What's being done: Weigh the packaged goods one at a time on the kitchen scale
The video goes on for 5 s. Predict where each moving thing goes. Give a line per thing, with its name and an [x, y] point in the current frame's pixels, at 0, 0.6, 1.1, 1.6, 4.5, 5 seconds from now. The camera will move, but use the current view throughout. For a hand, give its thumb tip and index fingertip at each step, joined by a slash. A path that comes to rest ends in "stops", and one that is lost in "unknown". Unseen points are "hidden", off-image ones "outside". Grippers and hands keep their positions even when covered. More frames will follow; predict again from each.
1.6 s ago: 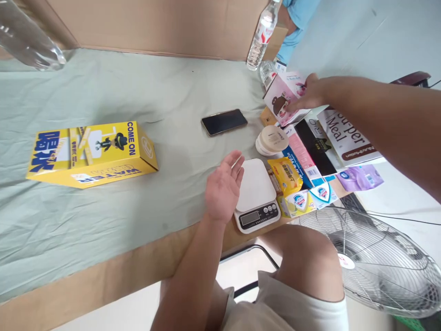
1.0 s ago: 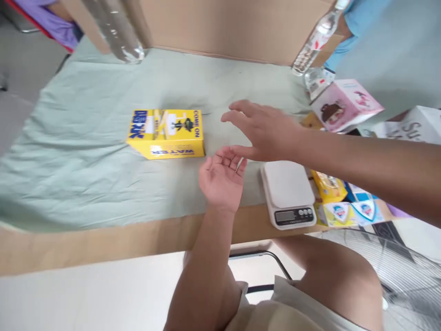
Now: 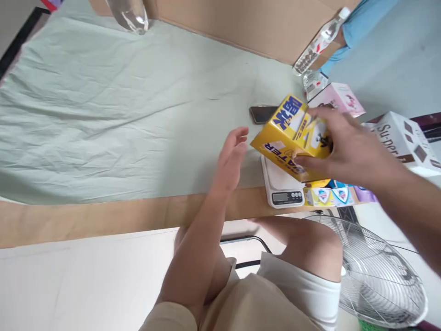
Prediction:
tall yellow WATER carton: [293, 138] [305, 164] [313, 164] [321, 161] hidden [59, 194]
left hand: [243, 141]/[248, 131] [280, 155]/[275, 141] [283, 153]/[275, 137] unknown
right hand: [291, 163]/[303, 111] [325, 176]/[325, 161] [387, 160]/[374, 154] [365, 170]/[340, 161] [73, 175]/[85, 161] [343, 183]/[326, 179]

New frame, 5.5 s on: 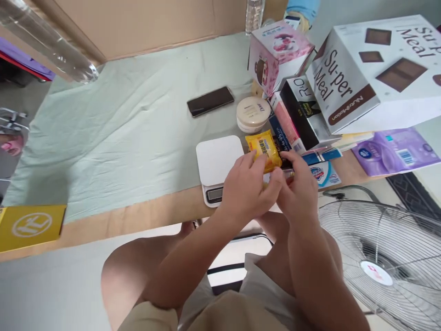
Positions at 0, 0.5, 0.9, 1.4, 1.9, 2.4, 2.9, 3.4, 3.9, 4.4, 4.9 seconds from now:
yellow soap packet: [263, 150] [258, 144] [218, 167] [217, 165] [217, 164] [176, 176] [187, 169] [194, 170] [186, 174] stops
clear-wrapped pastry: hidden hidden [251, 158] [251, 158] [251, 158] [251, 158] [251, 161] [258, 157] [239, 156] [204, 172] [206, 167]
left hand: [276, 169]/[269, 159] [260, 184]/[265, 163] [187, 190]/[205, 173] [198, 181]/[210, 173] [204, 182]/[213, 166] [161, 185]/[169, 179] [188, 176]/[190, 169] [184, 169]/[192, 166] [192, 183]/[201, 173] [202, 196]/[203, 163] [202, 190]/[197, 164]
right hand: [273, 168]/[276, 154] [257, 165]/[258, 161] [231, 178]/[231, 169] [239, 174]/[237, 167] [217, 190]/[214, 170] [174, 209]/[171, 187] [250, 171]/[248, 159] [255, 168]/[260, 149] [236, 165]/[245, 143] [235, 173]/[238, 163] [208, 181]/[211, 166]

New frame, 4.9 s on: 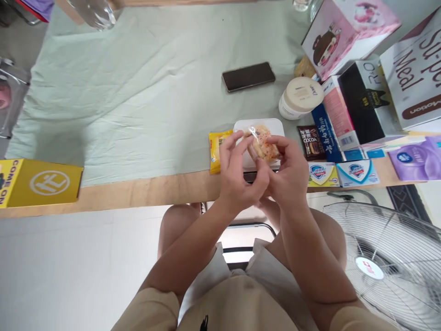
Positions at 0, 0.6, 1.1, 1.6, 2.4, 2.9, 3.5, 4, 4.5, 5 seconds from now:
clear-wrapped pastry: [262, 143] [191, 151] [197, 151] stops
brown cocoa packet: [311, 142] [311, 142] [307, 138] [297, 136] [269, 140] [257, 149] [259, 148] [217, 148] stops
left hand: [261, 165]/[251, 138] [188, 152]/[178, 140] [198, 144]/[192, 144] [260, 160]/[265, 159] [270, 167]/[270, 139] [255, 175]/[253, 152] [278, 181]/[266, 155] [205, 165]/[205, 148] [187, 151]/[194, 152] [270, 186]/[271, 177]
right hand: [256, 159]/[262, 143] [245, 158]/[246, 147] [296, 145]/[301, 138] [292, 148]/[305, 129] [267, 158]/[274, 131] [267, 158]/[268, 145] [258, 162]/[262, 148] [218, 166]/[218, 150] [221, 166]/[219, 155] [312, 181]/[306, 160]

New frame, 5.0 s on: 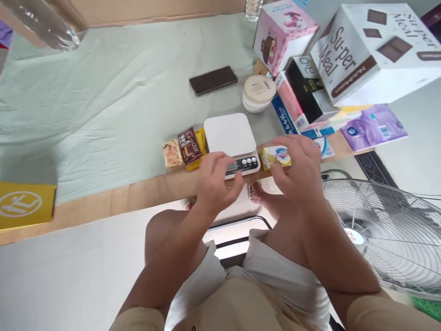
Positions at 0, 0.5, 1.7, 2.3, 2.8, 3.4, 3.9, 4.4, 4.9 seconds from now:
yellow Safeguard soap box: [277, 156] [282, 152] [220, 128] [229, 128] [197, 174] [194, 184] [191, 179] [187, 178] [187, 178]
blue and white Safeguard soap box: [322, 147] [322, 147] [322, 147] [322, 147] [322, 147] [322, 147] [322, 147] [322, 147] [295, 143]
left hand: [236, 171]/[236, 163] [269, 170]/[274, 165] [212, 149]/[217, 133] [224, 153]/[222, 133] [169, 192]/[170, 170] [184, 201]/[184, 188] [186, 195]/[180, 181] [313, 177]/[300, 157] [302, 181]/[283, 145]
right hand: [274, 162]/[266, 145] [284, 160]/[277, 141] [263, 124]/[254, 122] [237, 147]/[239, 132] [217, 187]/[211, 172] [212, 188]/[203, 184] [215, 184]/[209, 181] [345, 142]/[344, 140] [310, 152]/[303, 139]

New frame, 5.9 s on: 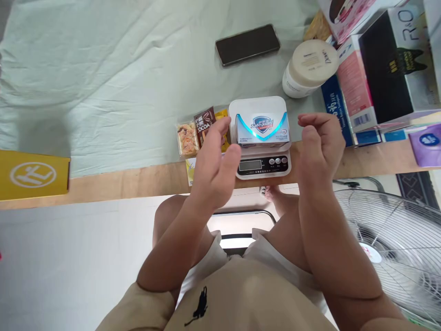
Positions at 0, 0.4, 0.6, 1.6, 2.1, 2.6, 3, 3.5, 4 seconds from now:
blue and white Safeguard soap box: [263, 128] [259, 132] [243, 133] [168, 181] [166, 173] stops
white Super Meal box: outside outside outside outside outside outside outside outside [283, 110]
left hand: [236, 150]/[239, 120] [262, 153]/[251, 125] [251, 162]/[244, 126] [174, 194]/[160, 179] [172, 207]/[158, 195] outside/[433, 81] outside outside unknown
right hand: [306, 129]/[297, 122] [286, 143]/[284, 128] [262, 160]/[261, 133] [215, 202]/[211, 186] [244, 190]/[239, 173] outside outside outside [341, 161]/[329, 148]

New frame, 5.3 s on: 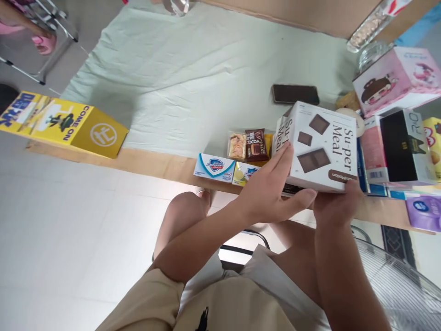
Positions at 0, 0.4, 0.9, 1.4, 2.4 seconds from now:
white Super Meal box: [319, 147] [176, 80] [183, 122] [189, 122] [218, 121]
left hand: [317, 194]/[300, 143] [132, 131]/[164, 97] [172, 137]/[171, 122] [175, 137]/[179, 118] [197, 142]/[204, 124]
right hand: [345, 179]/[332, 168] [237, 130]/[239, 97] unknown

